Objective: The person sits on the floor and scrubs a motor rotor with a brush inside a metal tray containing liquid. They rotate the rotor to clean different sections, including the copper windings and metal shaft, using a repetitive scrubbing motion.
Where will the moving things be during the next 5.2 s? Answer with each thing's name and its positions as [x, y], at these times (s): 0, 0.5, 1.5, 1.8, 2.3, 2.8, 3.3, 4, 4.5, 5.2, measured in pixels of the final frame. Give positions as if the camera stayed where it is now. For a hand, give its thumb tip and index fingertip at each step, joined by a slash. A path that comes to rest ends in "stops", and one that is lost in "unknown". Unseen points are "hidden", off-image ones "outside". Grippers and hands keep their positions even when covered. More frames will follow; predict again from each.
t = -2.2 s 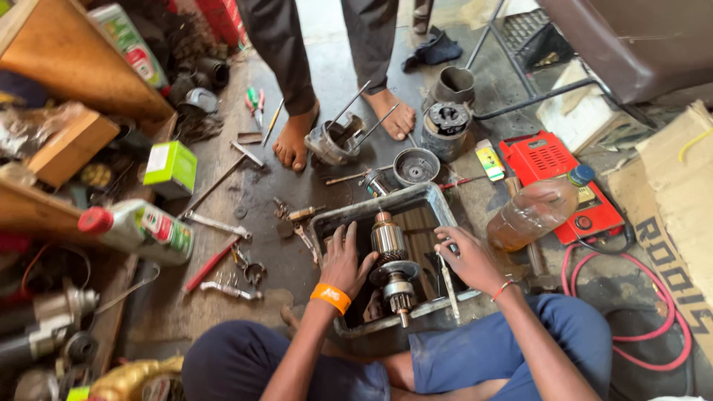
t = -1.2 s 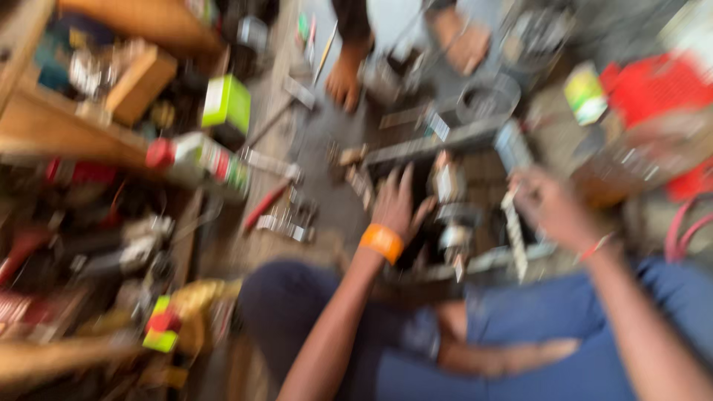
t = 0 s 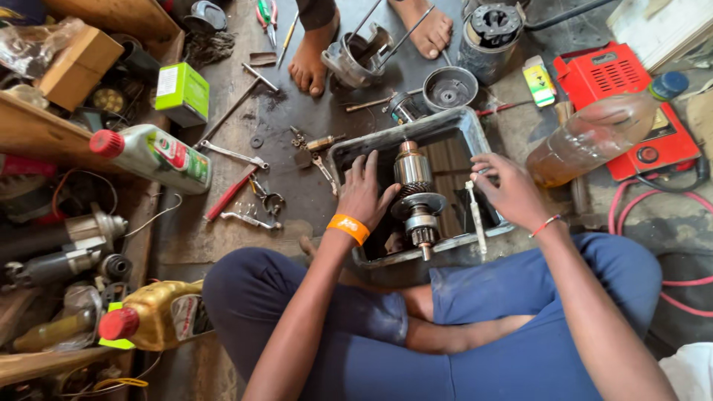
metal motor rotor with copper windings: [417, 197] [417, 197] [401, 185] [393, 188] [405, 186] [417, 192] [403, 181] [394, 191] stops
white toothbrush-style brush: [477, 218] [477, 218] [461, 186] [450, 194] [461, 202] [470, 203] [439, 175] [428, 187] [466, 196] [429, 176]
left hand: [398, 188]/[371, 152] [396, 191]/[368, 155] [391, 229]/[367, 176] [383, 222]/[357, 177] [397, 220]/[367, 179] [390, 212]/[382, 190] [401, 202]/[384, 192] [396, 210]/[376, 191] [389, 211]/[368, 189] [394, 204]/[375, 191]
right hand: [479, 179]/[478, 163] [484, 191]/[487, 174] [471, 204]/[469, 186] [463, 206]/[466, 196] [466, 210]/[462, 198] [470, 217]/[466, 205] [456, 190]/[443, 170] [445, 209]/[429, 201] [475, 209]/[473, 208] [442, 207]/[434, 193]

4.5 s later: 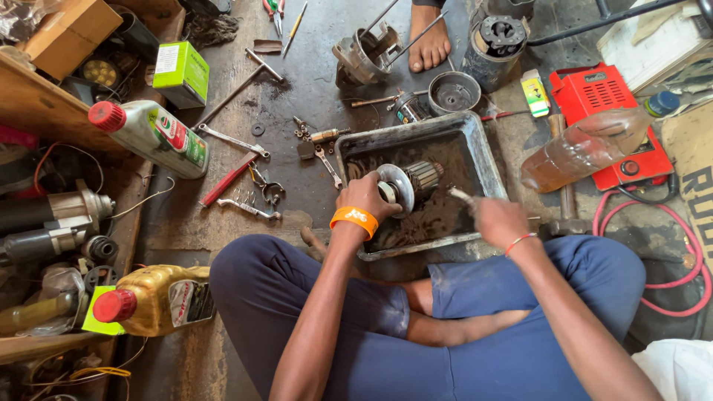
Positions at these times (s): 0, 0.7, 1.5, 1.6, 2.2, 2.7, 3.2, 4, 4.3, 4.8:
metal motor rotor with copper windings: [402, 187] [401, 189] [402, 186] [404, 184] [411, 182] [419, 157] [424, 159] [418, 167] [407, 171] [408, 172]
white toothbrush-style brush: [466, 198] [435, 176] [441, 178] [439, 179] [443, 188] [452, 176] [455, 178] [443, 195] [437, 191] [437, 197]
left hand: [399, 207]/[379, 185] [404, 200]/[384, 187] [405, 195]/[381, 180] [406, 197]/[384, 179] [407, 197]/[395, 173] [421, 134]/[402, 121] [416, 124]/[405, 134] [419, 121]/[415, 117] [401, 130]/[387, 129] [403, 134]/[389, 138]
right hand: [476, 210]/[474, 209] [449, 206]/[441, 192] [450, 199]/[445, 182] [447, 198]/[443, 182] [451, 199]/[445, 178] [450, 179]/[450, 163] [460, 187]/[457, 166] [446, 206]/[434, 192] [439, 205]/[436, 186] [438, 207]/[437, 188]

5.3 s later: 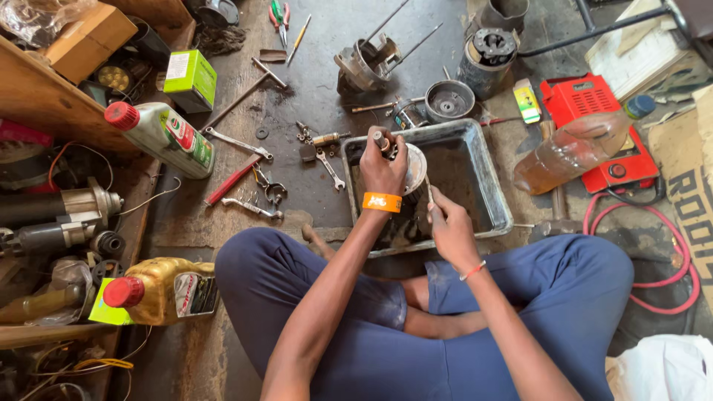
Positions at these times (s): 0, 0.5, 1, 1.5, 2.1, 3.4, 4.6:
metal motor rotor with copper windings: [404, 169] [401, 169] [402, 177] [399, 181] [399, 222] [396, 195] [396, 192]
white toothbrush-style brush: [429, 192] [429, 190] [430, 199] [431, 200] [417, 200] [449, 190] [436, 189]
left hand: [398, 136]/[385, 139] [401, 145]/[400, 138] [397, 156]/[396, 138] [401, 157]/[405, 152] [406, 210]/[397, 222] [397, 201]/[384, 207] [396, 192]/[387, 194]
right hand: [432, 203]/[430, 185] [432, 207]/[423, 200] [432, 212]/[424, 199] [434, 212]/[430, 195] [423, 217]/[418, 199] [455, 202]/[449, 192] [441, 206]/[439, 191]

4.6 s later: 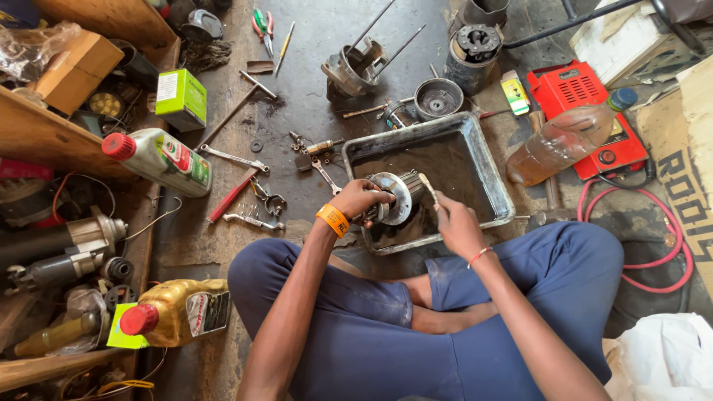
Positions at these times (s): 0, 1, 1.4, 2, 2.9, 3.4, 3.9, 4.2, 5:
metal motor rotor with copper windings: [391, 197] [395, 205] [398, 211] [394, 202] [417, 194] [417, 188] [414, 181] stops
white toothbrush-style brush: [431, 192] [417, 188] [420, 191] [418, 193] [464, 187] [460, 204] [459, 200] [458, 198] [436, 173]
left hand: [392, 197]/[383, 199] [389, 230]/[391, 199] [387, 229]/[382, 201] [374, 212]/[382, 190] [408, 215]/[403, 194] [408, 216]/[398, 183] [403, 199]/[398, 182] [406, 182]/[400, 170] [425, 199]/[398, 166]
right hand: [436, 208]/[434, 193] [429, 205]/[424, 190] [430, 205]/[426, 191] [432, 206]/[429, 191] [472, 197]/[466, 190] [468, 212]/[466, 200] [466, 207]/[465, 196] [466, 206]/[465, 195] [444, 194]/[436, 175]

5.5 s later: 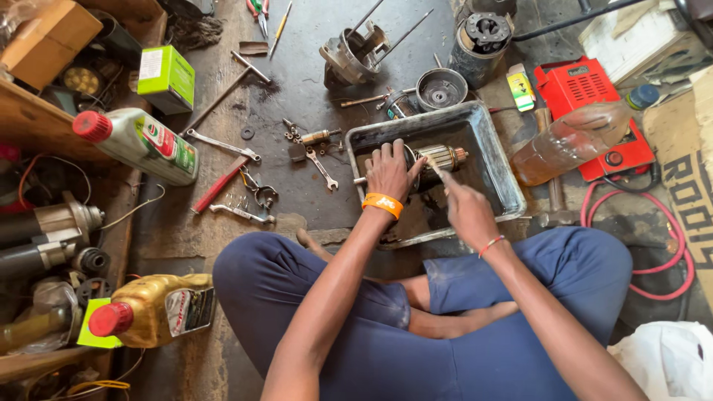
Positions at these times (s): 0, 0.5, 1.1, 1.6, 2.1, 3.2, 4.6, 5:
metal motor rotor with copper windings: [420, 166] [417, 166] [416, 170] [413, 167] [412, 164] [411, 162] [401, 155] [406, 160]
white toothbrush-style brush: [440, 174] [449, 158] [451, 166] [452, 161] [420, 171] [440, 167] [438, 195] [459, 175]
left hand: [425, 160]/[397, 143] [417, 196]/[401, 161] [428, 174]/[395, 159] [418, 195]/[399, 153] [421, 182]/[396, 151] [422, 173]/[393, 157] [416, 165]/[383, 151] [418, 176]/[389, 158]
right hand: [458, 189]/[452, 168] [452, 184]/[449, 165] [463, 182]/[460, 165] [455, 183]/[448, 162] [439, 187]/[432, 167] [434, 180]/[433, 163] [450, 198]/[445, 192] [464, 190]/[457, 178]

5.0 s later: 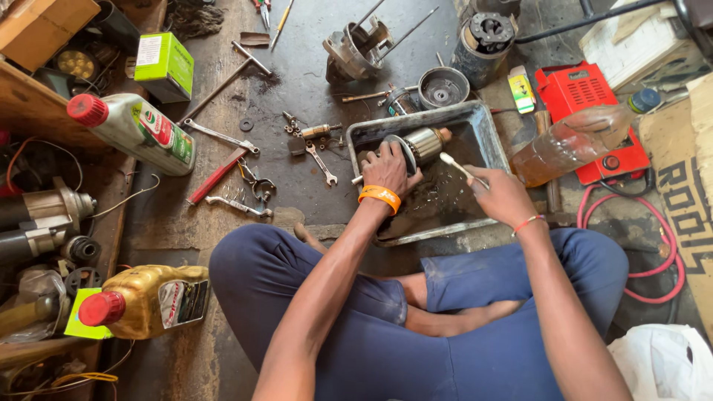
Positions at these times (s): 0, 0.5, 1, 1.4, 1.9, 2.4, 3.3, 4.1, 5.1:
metal motor rotor with copper windings: [408, 153] [419, 162] [418, 161] [420, 164] [423, 164] [421, 157] [418, 152] [420, 154] [412, 142]
white toothbrush-style brush: [461, 169] [455, 154] [448, 168] [452, 162] [438, 170] [431, 168] [452, 153] [432, 160] [456, 172]
left hand: [419, 169]/[391, 151] [428, 175]/[401, 155] [428, 165]/[399, 157] [428, 157]/[394, 157] [433, 193]/[398, 153] [431, 169]/[399, 146] [426, 162]/[399, 148] [419, 182]/[397, 144] [410, 173]/[393, 138]
right hand: [466, 185]/[459, 173] [456, 183]/[452, 163] [455, 184]/[449, 161] [457, 182]/[456, 160] [454, 183]/[449, 160] [447, 181]/[443, 157] [451, 177]/[449, 156] [447, 178]/[442, 156] [466, 185]/[457, 170]

